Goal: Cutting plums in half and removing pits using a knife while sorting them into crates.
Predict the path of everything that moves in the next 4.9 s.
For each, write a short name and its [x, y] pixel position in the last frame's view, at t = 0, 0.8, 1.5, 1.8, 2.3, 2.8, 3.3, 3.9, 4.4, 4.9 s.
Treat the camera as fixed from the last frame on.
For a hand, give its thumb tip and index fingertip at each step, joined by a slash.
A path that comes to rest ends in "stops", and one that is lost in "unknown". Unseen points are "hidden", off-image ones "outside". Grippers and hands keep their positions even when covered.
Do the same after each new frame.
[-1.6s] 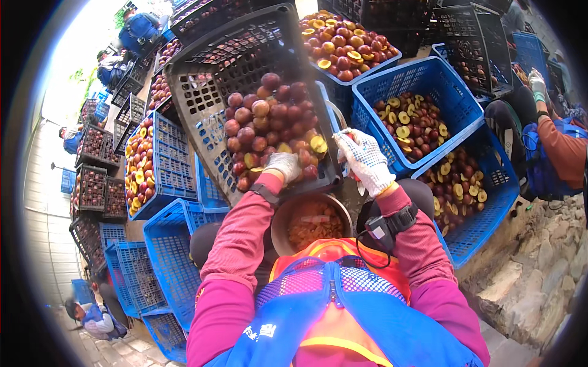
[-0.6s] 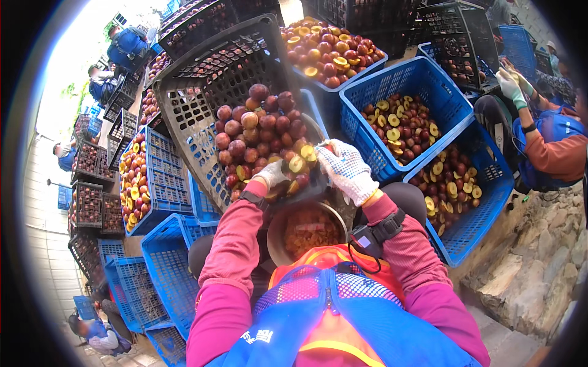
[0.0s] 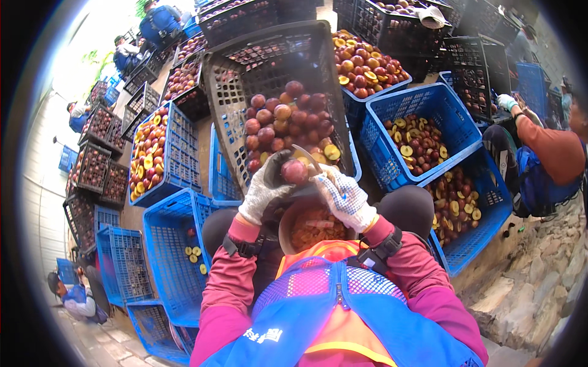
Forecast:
curved knife with red handle: [315, 166] [271, 208] [268, 211] [278, 207] [288, 208] [292, 216] [287, 229] [293, 227] [302, 227] hidden
red plum: [294, 172] [266, 227] [259, 229] [266, 225] [275, 227] [244, 222] [268, 227] [277, 213] [288, 217] [299, 212]
left hand: [300, 185]/[292, 156] [265, 238]/[261, 204] [258, 242]/[262, 211] [268, 236]/[271, 214] [281, 237]/[282, 219] [243, 233]/[246, 205] [262, 234]/[272, 216] [274, 211]/[274, 200] [272, 205]/[290, 220] [282, 208]/[292, 210]
right hand: [319, 183]/[317, 169] [277, 224]/[270, 211] [271, 229]/[271, 210] [278, 225]/[282, 216] [287, 224]/[291, 221] [292, 233]/[295, 221] [289, 243]/[295, 240] [297, 242]/[303, 237] [308, 236]/[313, 231] [309, 245]/[312, 230]

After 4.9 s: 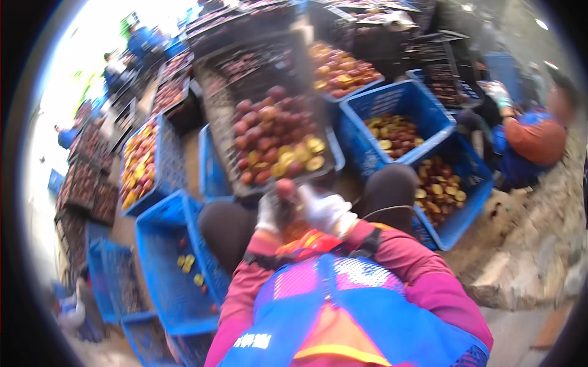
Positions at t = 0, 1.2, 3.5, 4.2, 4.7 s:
curved knife with red handle: hidden [277, 208] [308, 128] [284, 141] [275, 159]
red plum: hidden hidden [251, 130] [264, 164] [263, 176]
left hand: [269, 186]/[278, 189] [295, 216]/[296, 201] [261, 128]/[256, 125] [250, 162]/[269, 158] [258, 178]/[269, 170]
right hand: [297, 211]/[298, 199] [277, 207]/[286, 199] [307, 137]/[306, 133] [286, 149]/[278, 148] [280, 174]/[279, 175]

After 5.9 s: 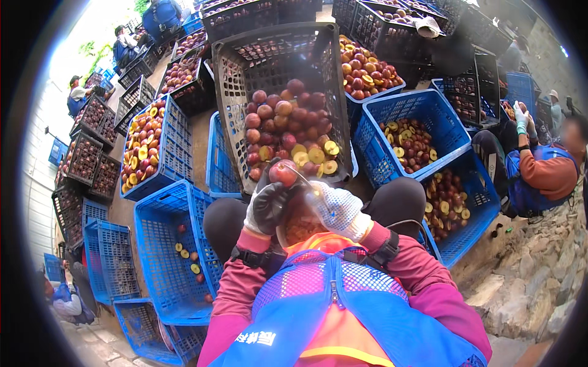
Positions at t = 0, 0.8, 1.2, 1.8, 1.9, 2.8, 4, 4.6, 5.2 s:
curved knife with red handle: [309, 184] [320, 199] [313, 197] [314, 209] [325, 183] [291, 211] [314, 150] [343, 139] [339, 129]
red plum: [283, 173] [311, 186] [288, 181] [263, 183] [264, 179] [292, 208] [266, 211] hidden hidden
left hand: [278, 188]/[279, 162] [307, 182]/[310, 177] [293, 184]/[279, 167] [269, 193]/[284, 181] [266, 196]/[281, 183] [296, 205]/[305, 206] [260, 201]/[275, 206] [284, 128]/[271, 126] [293, 123]/[293, 120]
right hand: [310, 199]/[310, 187] [324, 206]/[327, 205] [321, 211]/[322, 207] [323, 219]/[325, 203] [322, 200]/[326, 189] [286, 216]/[298, 207] [297, 161]/[303, 162] [340, 147]/[340, 150] [344, 140]/[339, 131]

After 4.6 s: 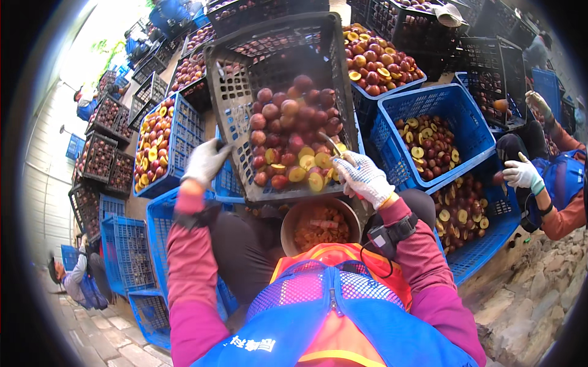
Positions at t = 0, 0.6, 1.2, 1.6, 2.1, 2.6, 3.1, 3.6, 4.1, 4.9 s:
curved knife with red handle: [340, 154] [334, 144] [275, 199] [281, 202] [278, 205] [286, 208] [273, 224] [277, 229] [277, 229] [284, 207]
red plum: hidden [285, 138] [263, 215] [267, 218] [267, 224] [276, 221] [252, 215] [260, 218] [263, 217] [268, 225]
left hand: [278, 138]/[266, 136] [284, 136]/[286, 131] [260, 223]/[264, 197] [254, 222]/[271, 209] [261, 228]/[277, 213] [283, 227]/[268, 206] [239, 217]/[254, 205] [258, 220]/[263, 208] [254, 215]/[265, 211] [262, 221]/[271, 218]
right hand: [335, 165]/[337, 167] [339, 157]/[334, 146] [281, 216]/[277, 196] [281, 217]/[277, 201] [280, 223]/[280, 208] [293, 222]/[296, 211] [276, 237]/[276, 225] [281, 241]/[287, 239] [280, 241]/[285, 234] [281, 236]/[274, 219]

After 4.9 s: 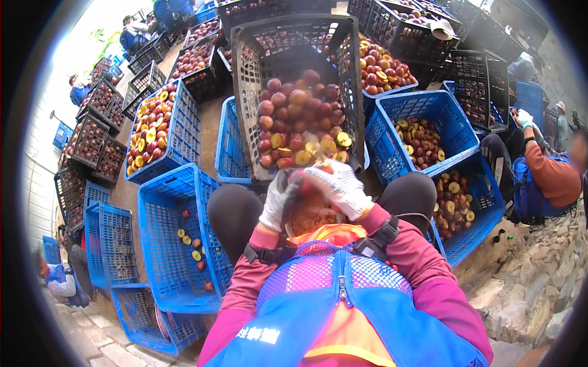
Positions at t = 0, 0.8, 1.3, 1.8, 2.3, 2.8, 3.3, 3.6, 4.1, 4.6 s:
curved knife with red handle: [319, 161] [298, 177] [337, 151] [350, 122] [363, 112] [347, 115] [313, 157] [305, 165] [307, 173] [329, 175]
red plum: [300, 180] [285, 176] [276, 174] hidden hidden hidden hidden hidden hidden hidden
red-orange plum: [266, 123] [266, 123] [266, 123] [266, 123] [270, 108] [306, 134] [299, 175] [295, 184] [297, 190] [282, 183]
left hand: [295, 175]/[299, 177] [302, 185]/[312, 190] [263, 160]/[277, 175] [230, 127]/[220, 116] [283, 116]/[276, 113] [314, 142]/[309, 115] [307, 189]/[303, 159] [305, 197]/[301, 171] [309, 200]/[306, 178] [294, 197]/[280, 168]
right hand: [313, 189]/[308, 173] [288, 184]/[299, 182] [329, 157]/[325, 141] [347, 132]/[344, 131] [362, 117]/[360, 119] [349, 125]/[340, 124] [314, 170]/[310, 158] [308, 178]/[307, 173] [307, 188]/[309, 188] [326, 186]/[332, 174]

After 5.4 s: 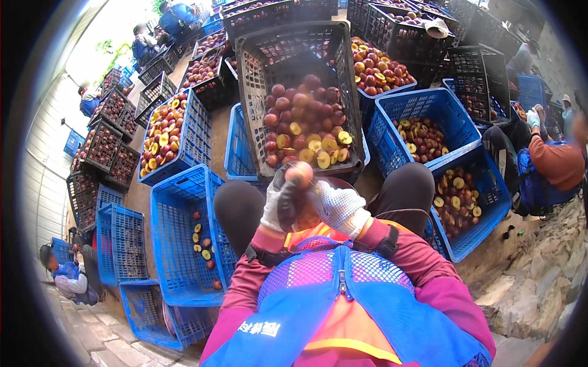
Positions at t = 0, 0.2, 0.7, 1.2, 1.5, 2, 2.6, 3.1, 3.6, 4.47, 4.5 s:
curved knife with red handle: [314, 184] [312, 185] [312, 189] [328, 161] [322, 170] [294, 188] [320, 145] [360, 149] [359, 136] [336, 164] [338, 163]
red-orange plum: [299, 174] [295, 170] [294, 172] [311, 180] [302, 180] [291, 179] [279, 179] [276, 163] hidden hidden hidden
yellow-fleshed plum half: hidden hidden hidden hidden hidden hidden hidden hidden [310, 135] [316, 173] [319, 176]
left hand: [295, 176]/[299, 164] [280, 166]/[294, 163] [282, 173]/[294, 179] [308, 174]/[318, 173] [295, 175]/[314, 180] [312, 191]/[319, 192] [274, 173]/[288, 180] [281, 165]/[280, 158] [313, 137]/[306, 127] [323, 171]/[327, 164] [322, 171]/[325, 165]
right hand: [316, 197]/[320, 195] [317, 199]/[321, 198] [318, 200]/[322, 194] [312, 185]/[313, 175] [302, 181]/[313, 180] [293, 194]/[306, 186] [304, 154]/[307, 157] [356, 138]/[347, 144] [352, 141]/[350, 142] [326, 167]/[325, 166] [325, 166]/[325, 166]

